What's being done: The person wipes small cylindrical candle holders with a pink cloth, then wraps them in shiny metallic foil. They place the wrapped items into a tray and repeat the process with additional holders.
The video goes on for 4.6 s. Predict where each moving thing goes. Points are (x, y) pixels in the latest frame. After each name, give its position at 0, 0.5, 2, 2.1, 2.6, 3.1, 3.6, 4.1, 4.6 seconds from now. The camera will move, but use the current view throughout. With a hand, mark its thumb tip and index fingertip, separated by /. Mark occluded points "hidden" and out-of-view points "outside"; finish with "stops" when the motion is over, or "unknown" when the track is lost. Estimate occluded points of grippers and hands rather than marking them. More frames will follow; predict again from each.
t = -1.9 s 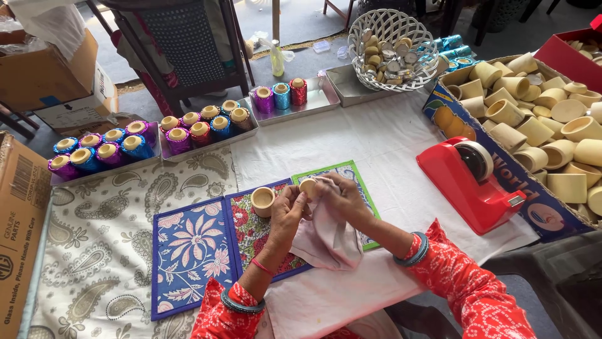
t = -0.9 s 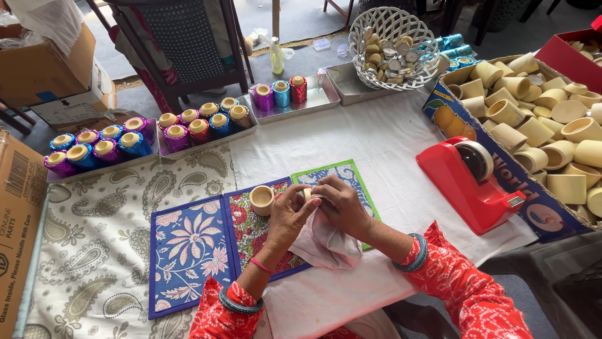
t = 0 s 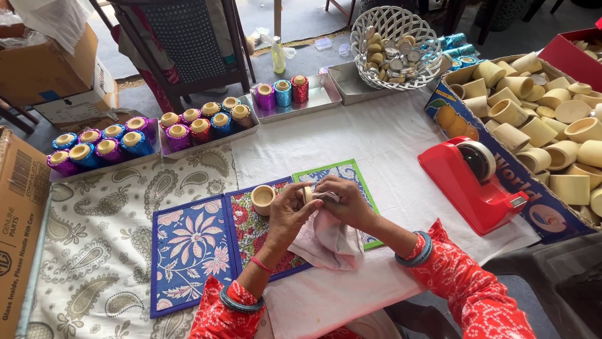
left hand: (320, 203)/(313, 184) (318, 198)/(316, 179) (319, 202)/(314, 179) (320, 200)/(311, 178) (318, 201)/(310, 178) (313, 193)/(311, 187) (320, 200)/(311, 178) (321, 204)/(315, 180) (313, 194)/(312, 180)
right hand: (316, 202)/(314, 194) (321, 192)/(319, 185) (322, 195)/(318, 187) (319, 192)/(318, 186) (321, 192)/(318, 186) (317, 194)/(317, 189) (321, 193)/(318, 189) (322, 194)/(319, 189) (319, 187)/(318, 182)

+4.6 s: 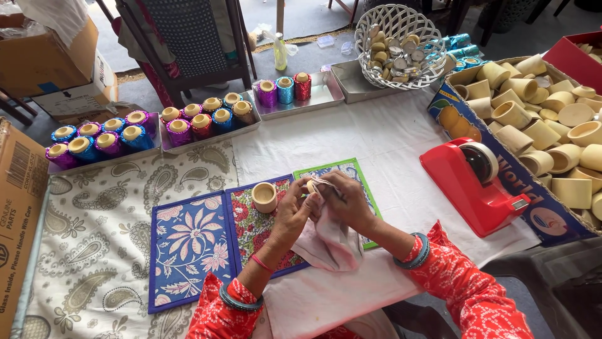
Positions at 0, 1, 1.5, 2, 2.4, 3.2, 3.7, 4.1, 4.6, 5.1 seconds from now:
left hand: (315, 195)/(314, 180) (298, 189)/(298, 181) (311, 192)/(311, 197) (312, 192)/(313, 194) (312, 195)/(314, 194) (319, 200)/(315, 185) (313, 195)/(315, 191) stops
right hand: (321, 187)/(320, 182) (312, 196)/(313, 196) (316, 191)/(317, 182) (316, 196)/(316, 184) stops

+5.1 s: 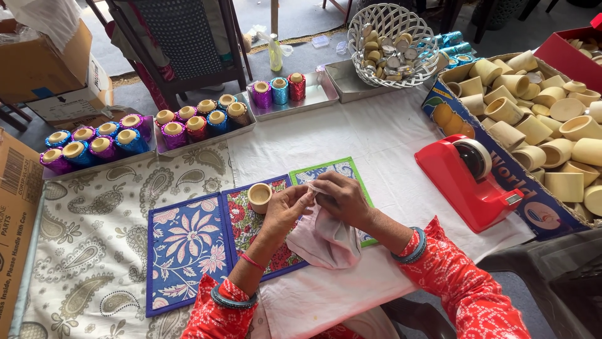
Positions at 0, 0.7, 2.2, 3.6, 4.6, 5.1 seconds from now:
pink cloth: (325, 237) (325, 238) (324, 238) (326, 230) (354, 185) (357, 191)
small round wooden lid: (310, 188) (310, 190) (312, 189) (303, 191) (306, 181) (289, 186)
left hand: (310, 195)/(313, 188) (310, 194)/(313, 193) (310, 194)/(311, 185) (297, 188)/(306, 182) (248, 203)/(232, 182) (263, 215)/(239, 185)
right hand: (315, 197)/(313, 183) (314, 196)/(313, 184) (316, 194)/(314, 182) (324, 182)/(324, 174) (304, 193)/(303, 173) (294, 189)/(294, 171)

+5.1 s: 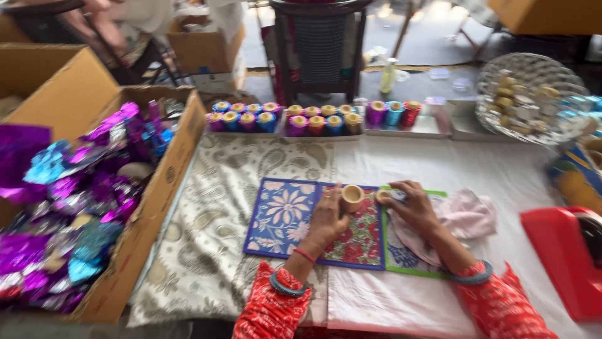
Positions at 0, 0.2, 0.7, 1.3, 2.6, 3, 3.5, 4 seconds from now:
blue foil sheet with silver back: (49, 162) (49, 162) (49, 162) (49, 162) (57, 159) (43, 151) (3, 173) (25, 170)
purple foil sheet with silver back: (19, 160) (19, 160) (19, 160) (19, 160) (19, 160) outside outside outside
left hand: (348, 214)/(338, 181) (342, 206)/(335, 177) (221, 203)/(212, 185) (73, 205)/(53, 190) (57, 172)/(38, 177) (47, 177)/(52, 178) (38, 203)/(38, 198) (96, 209)/(78, 200)
right hand: (384, 202)/(389, 187) (385, 198)/(388, 185) (384, 202)/(386, 192) (390, 198)/(391, 188) (387, 202)/(388, 195) (388, 203)/(388, 195) (388, 200)/(389, 193) (307, 182)/(301, 161)

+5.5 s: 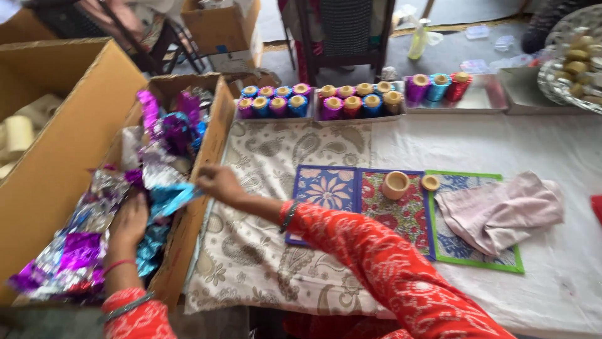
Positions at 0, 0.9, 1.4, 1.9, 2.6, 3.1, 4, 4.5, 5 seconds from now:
blue foil sheet with silver back: (173, 199) (237, 154) (215, 197) (228, 235) (289, 258) (366, 203) (387, 194) (378, 213) (374, 203)
purple foil sheet with silver back: (106, 193) (94, 199) (109, 193) stops
left hand: (140, 195)/(137, 195) (81, 195)/(100, 185) (175, 172)/(158, 166) (193, 165)/(194, 179) (193, 174)/(184, 171) (326, 210)/(340, 189) (349, 191)/(346, 179) (350, 196)/(351, 199) (329, 183)/(324, 182)
right hand: (199, 180)/(197, 178) (261, 151)/(258, 154) (249, 190)/(240, 190) (247, 217)/(248, 214) (316, 232)/(310, 234) (392, 196)/(392, 204) (415, 188)/(409, 186) (403, 194)/(402, 200) (402, 193)/(398, 197)

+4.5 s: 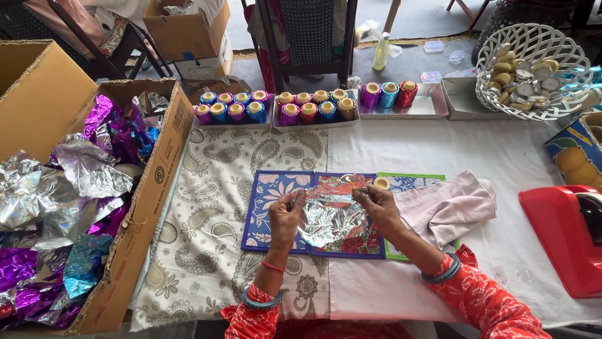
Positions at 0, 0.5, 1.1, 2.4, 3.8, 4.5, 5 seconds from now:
blue foil sheet with silver back: (333, 213) (329, 203) (318, 201) (344, 213) (345, 208) (345, 212) (339, 195)
left hand: (306, 197)/(308, 199) (282, 185)/(279, 184) (306, 199)/(308, 196) (335, 197)/(326, 190) (335, 199)/(331, 192) (334, 202)/(332, 194) (326, 192)/(319, 177)
right hand: (356, 193)/(356, 199) (356, 192)/(352, 196) (354, 195)/(354, 185) (346, 197)/(347, 171) (352, 176)/(353, 165) (348, 183)/(348, 176) (344, 189)/(343, 166)

